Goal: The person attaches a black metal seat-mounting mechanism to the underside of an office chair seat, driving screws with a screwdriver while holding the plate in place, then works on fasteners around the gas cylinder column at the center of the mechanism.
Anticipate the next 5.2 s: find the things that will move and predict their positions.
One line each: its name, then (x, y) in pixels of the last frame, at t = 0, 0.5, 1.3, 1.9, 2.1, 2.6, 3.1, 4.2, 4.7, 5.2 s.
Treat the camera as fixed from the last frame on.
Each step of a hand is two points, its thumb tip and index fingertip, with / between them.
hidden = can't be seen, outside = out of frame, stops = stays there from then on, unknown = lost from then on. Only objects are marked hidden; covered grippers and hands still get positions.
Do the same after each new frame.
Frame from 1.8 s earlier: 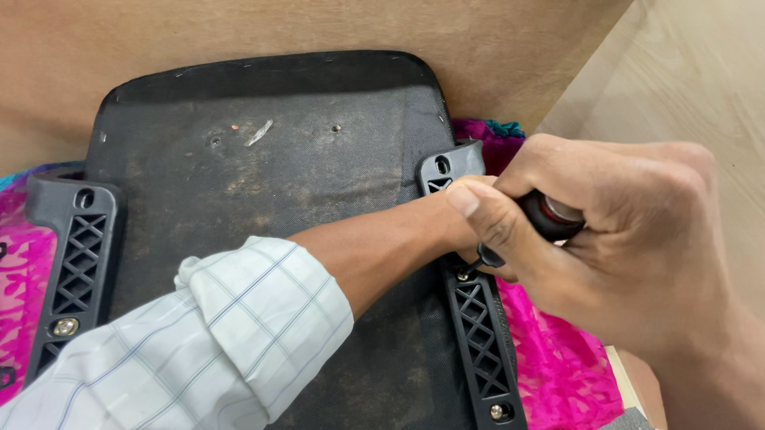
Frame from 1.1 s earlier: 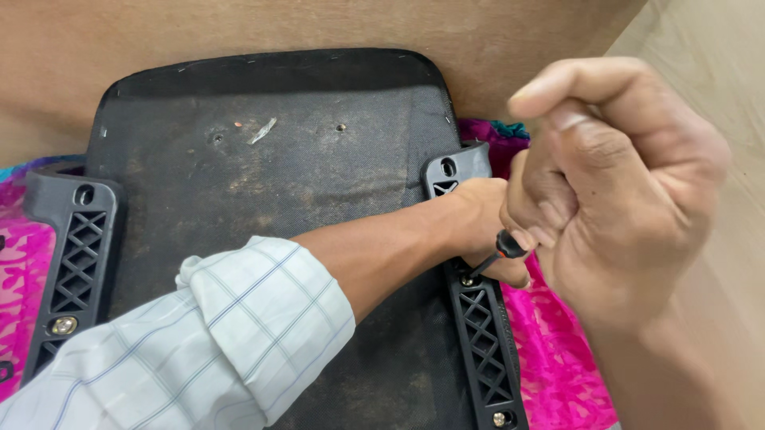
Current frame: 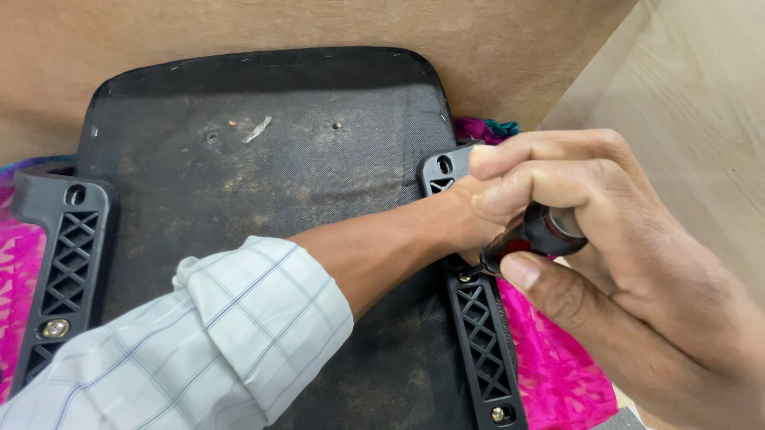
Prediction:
red and black screwdriver: (526, 238) (542, 220) (545, 202) (517, 203) (552, 204) (538, 226) (542, 211) (522, 180) (534, 206) (512, 207)
silver armrest screw: (464, 277) (472, 279) (474, 280) (472, 286) (476, 284) (489, 284) (487, 281) (469, 285) stops
left hand: (569, 278)/(570, 247) (521, 278)/(531, 241) (519, 271)/(525, 246) (523, 275)/(527, 248) (513, 274)/(513, 249) (526, 278)/(514, 245) (535, 276)/(530, 244) (515, 278)/(506, 251) (522, 281)/(503, 251) (517, 272)/(504, 250)
right hand: (517, 260)/(501, 202) (497, 208)/(552, 156) (527, 215)/(548, 136) (489, 190)/(547, 127) (529, 180)/(570, 143) (552, 190)/(530, 140) (530, 225)/(515, 166) (509, 174)/(533, 98) (571, 190)/(552, 119) (512, 195)/(529, 154)

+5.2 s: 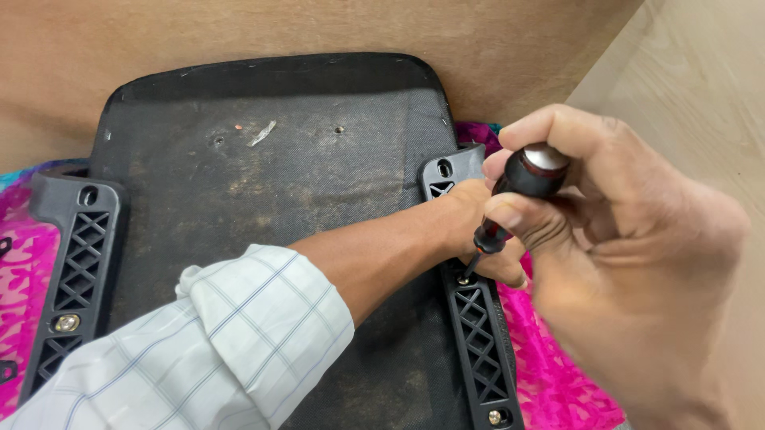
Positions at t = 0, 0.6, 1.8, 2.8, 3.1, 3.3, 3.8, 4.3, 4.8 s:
red and black screwdriver: (507, 205) (516, 221) (399, 299) outside outside outside outside outside outside
silver armrest screw: (463, 279) (473, 282) hidden (427, 294) stops
silver armrest screw: (67, 322) (67, 322) (67, 322) (67, 322) (67, 322) (67, 322) (53, 309) (55, 308) (48, 313)
left hand: (520, 275)/(508, 254) (524, 257)/(515, 243) (373, 261)/(369, 243) (80, 242)/(105, 254) (82, 245)/(113, 255) (84, 248)/(110, 257) (87, 245)/(109, 258) (91, 239)/(98, 259) (83, 238)/(85, 257)
right hand: (507, 194)/(522, 154) (487, 248)/(494, 182) (358, 328)/(371, 290) outside outside outside outside outside outside

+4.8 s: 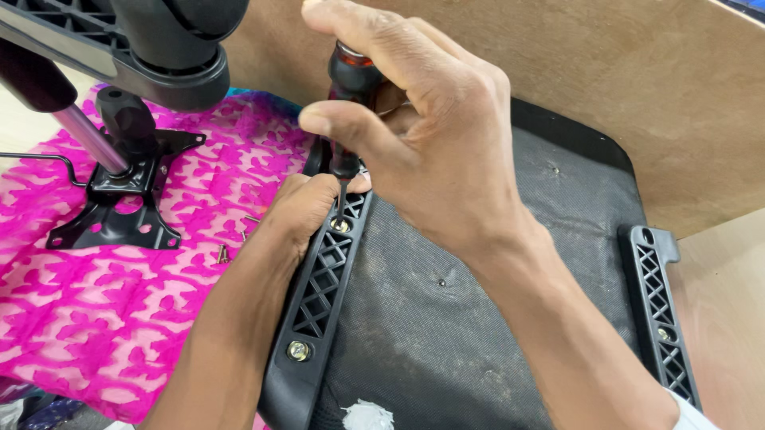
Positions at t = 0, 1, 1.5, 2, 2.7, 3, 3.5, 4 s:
red and black screwdriver: (349, 119) (350, 123) (390, 119) (398, 122) (390, 132) (416, 119) (395, 117) (408, 131)
silver armrest screw: (341, 226) (340, 226) (348, 223) (352, 226) (353, 226) (368, 225) (355, 227) (365, 226)
left hand: (369, 180)/(353, 194) (374, 184)/(362, 202) (373, 177)/(362, 197) (374, 184)/(364, 203) (380, 180)/(369, 201) (379, 181)/(369, 202) (382, 182)/(373, 205) (372, 201)/(361, 228)
right hand: (296, 121)/(322, 25) (326, 118)/(323, 34) (384, 84)/(392, 9) (391, 67)/(401, 5) (374, 108)/(386, 27) (342, 96)/(389, 42) (323, 108)/(368, 35) (390, 119)/(396, 33)

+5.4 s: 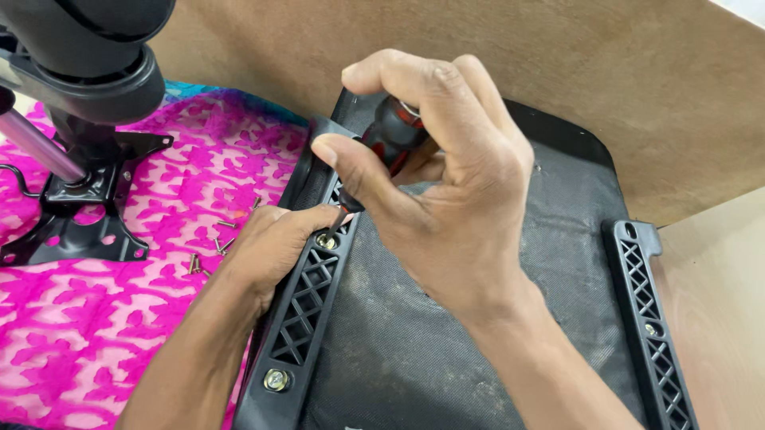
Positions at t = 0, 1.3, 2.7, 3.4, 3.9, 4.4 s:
red and black screwdriver: (377, 155) (388, 290) (238, 350) (265, 362) (288, 371) (297, 316)
left hand: (343, 214)/(344, 240) (318, 298)/(306, 307) (310, 301)/(318, 303) (318, 305)/(321, 301) (319, 302)/(326, 304) (311, 303)/(322, 310)
right hand: (317, 141)/(356, 69) (354, 324)/(405, 173) (187, 390)/(184, 261) (188, 375)/(185, 268) (198, 376)/(191, 293) outside/(229, 290)

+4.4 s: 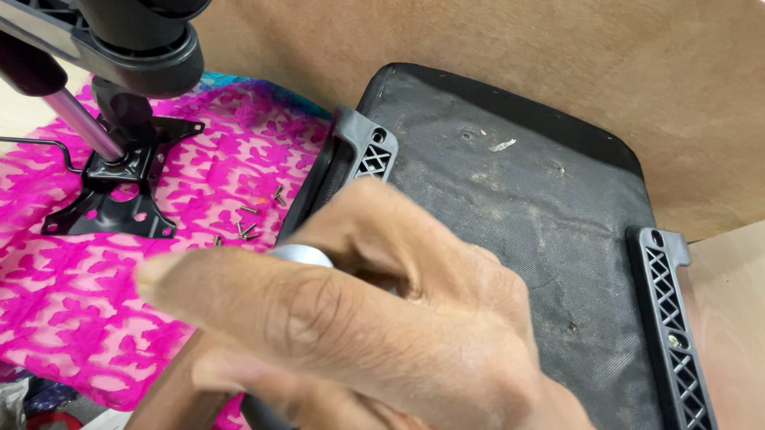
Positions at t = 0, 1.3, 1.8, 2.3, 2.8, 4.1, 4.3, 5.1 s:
red and black screwdriver: (299, 263) (374, 242) (455, 248) (442, 273) (440, 281) (434, 264) (430, 263) (421, 268)
left hand: (322, 281)/(332, 290) (325, 268)/(327, 277) (333, 262)/(328, 286) (359, 239)/(315, 240) (389, 211)/(328, 171) (391, 191)/(331, 157) (395, 191)/(374, 139) (384, 216)/(315, 176)
right hand: (206, 363)/(240, 233) (304, 268)/(381, 153) (510, 205)/(521, 191) (497, 239)/(502, 231) (490, 248)/(492, 242) (454, 237)/(474, 240) (452, 234)/(467, 237) (453, 228)/(472, 231)

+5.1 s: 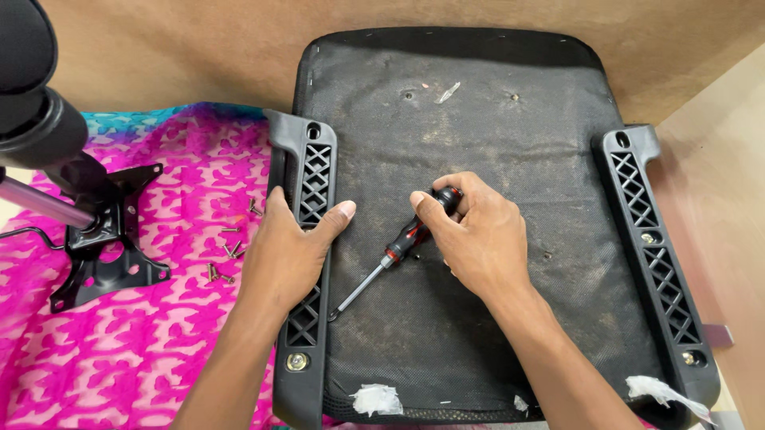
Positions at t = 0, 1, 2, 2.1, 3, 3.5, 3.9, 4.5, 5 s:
red and black screwdriver: (403, 244) (419, 250) (448, 235) (440, 240) (147, 284) (70, 246) (86, 238) (72, 194) (153, 175)
wheeled chair base with gas cylinder and mounting plate: (36, 201) (36, 201) (36, 201) (36, 201) outside outside outside outside (64, 110)
left hand: (350, 208)/(275, 190) (356, 215)/(288, 174) (340, 238)/(277, 206) (327, 238)/(281, 219) outside (3, 168)/outside (9, 159)/outside outside outside
right hand: (418, 197)/(440, 190) (411, 224)/(452, 169) (428, 210)/(428, 179) (419, 214)/(422, 183) (77, 303)/(121, 289) (5, 255)/(42, 242) (34, 246)/(33, 219) outside/(40, 165) (83, 146)/(97, 115)

